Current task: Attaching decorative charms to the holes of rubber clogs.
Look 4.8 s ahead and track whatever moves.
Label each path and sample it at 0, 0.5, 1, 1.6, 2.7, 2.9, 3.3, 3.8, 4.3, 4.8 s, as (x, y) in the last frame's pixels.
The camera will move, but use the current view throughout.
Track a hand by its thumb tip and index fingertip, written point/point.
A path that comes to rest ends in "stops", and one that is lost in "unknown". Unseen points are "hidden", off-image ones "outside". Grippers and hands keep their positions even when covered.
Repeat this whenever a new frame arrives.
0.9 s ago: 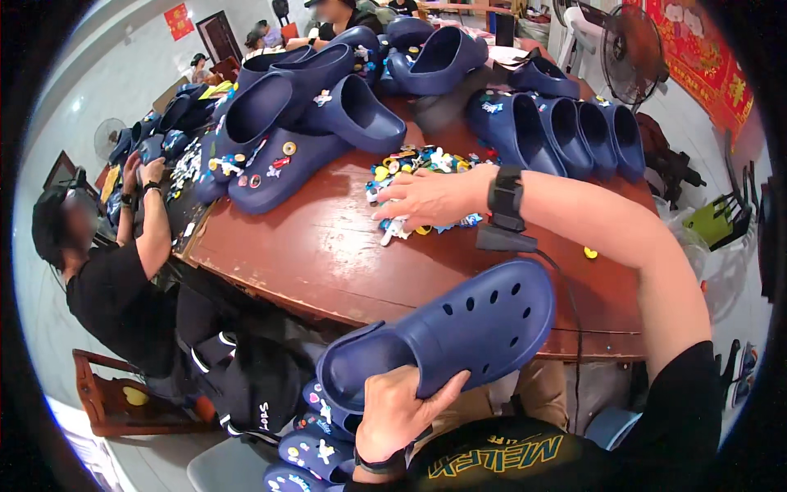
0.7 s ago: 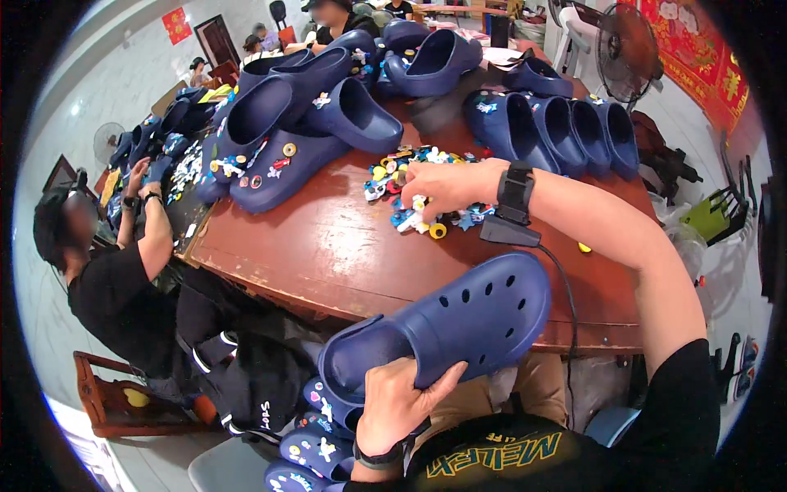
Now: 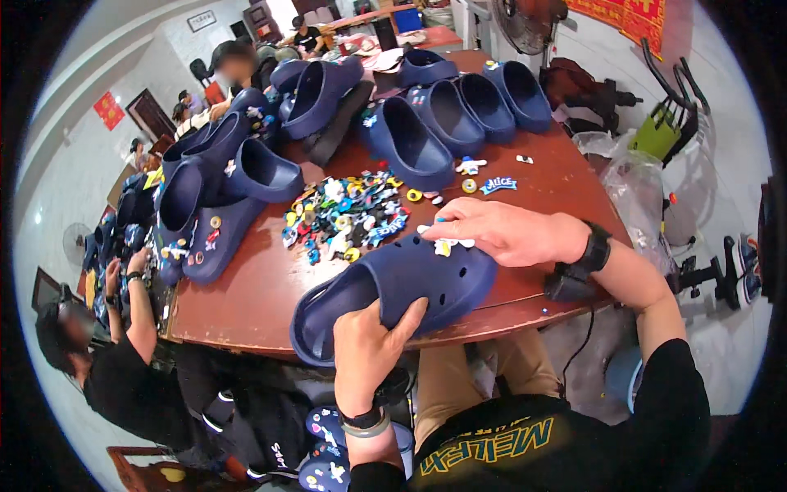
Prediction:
navy blue rubber clog: (396, 290) (394, 299) (390, 296) (392, 293) (368, 284) (364, 279) (367, 269) (377, 270) (380, 268) (369, 270)
white and yellow figure charm: (445, 245) (424, 247) (408, 247) (404, 242) (359, 240) (371, 228) stops
small pale lilac charm: hidden hidden hidden hidden (456, 200) (401, 279) (377, 295) (376, 281) stops
round yellow charm: (494, 224) (494, 224) (494, 224) (494, 224) (494, 224) (494, 224) (494, 224) (490, 222) (487, 221) (411, 282)
left hand: (423, 305)/(403, 307) (425, 325)/(406, 324) (425, 310)/(407, 314) (417, 299)/(395, 305) (346, 290)/(353, 296) (351, 272)/(359, 287) (365, 279)/(365, 284) (379, 285)/(372, 276) stops
right hand: (466, 246)/(425, 242) (442, 253)/(428, 234) (435, 250)/(424, 241) (434, 238)/(417, 230) (462, 214)/(456, 209) (415, 278)/(408, 268) (395, 293)/(384, 286) (449, 229)/(446, 224) (495, 229)/(491, 215) (429, 286)/(409, 270)

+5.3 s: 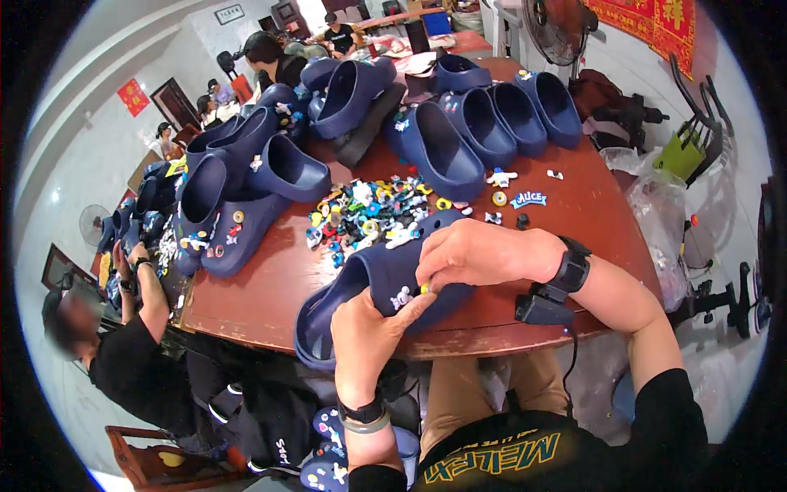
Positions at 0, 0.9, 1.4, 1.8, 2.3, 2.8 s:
navy blue rubber clog: (385, 280) (384, 278) (381, 273) (396, 295) (395, 289) (400, 283)
white and yellow figure charm: (401, 235) (399, 234) (396, 228) (415, 253) (413, 248) (418, 240)
small pale lilac charm: (401, 296) (400, 297) (400, 289) (417, 314) (414, 306) (408, 303)
round yellow charm: (425, 289) (422, 293) (420, 283) (448, 308) (447, 297) (450, 303)
left hand: (428, 296)/(399, 288) (419, 299)/(398, 291) (417, 295)/(392, 285) (436, 313)/(410, 310) (438, 303)/(410, 308) (431, 301)/(408, 297)
right hand: (436, 290)/(426, 282) (445, 300)/(432, 290) (441, 290)/(430, 285) (447, 300)/(416, 239) (450, 306)/(417, 239) (464, 310)/(454, 294)

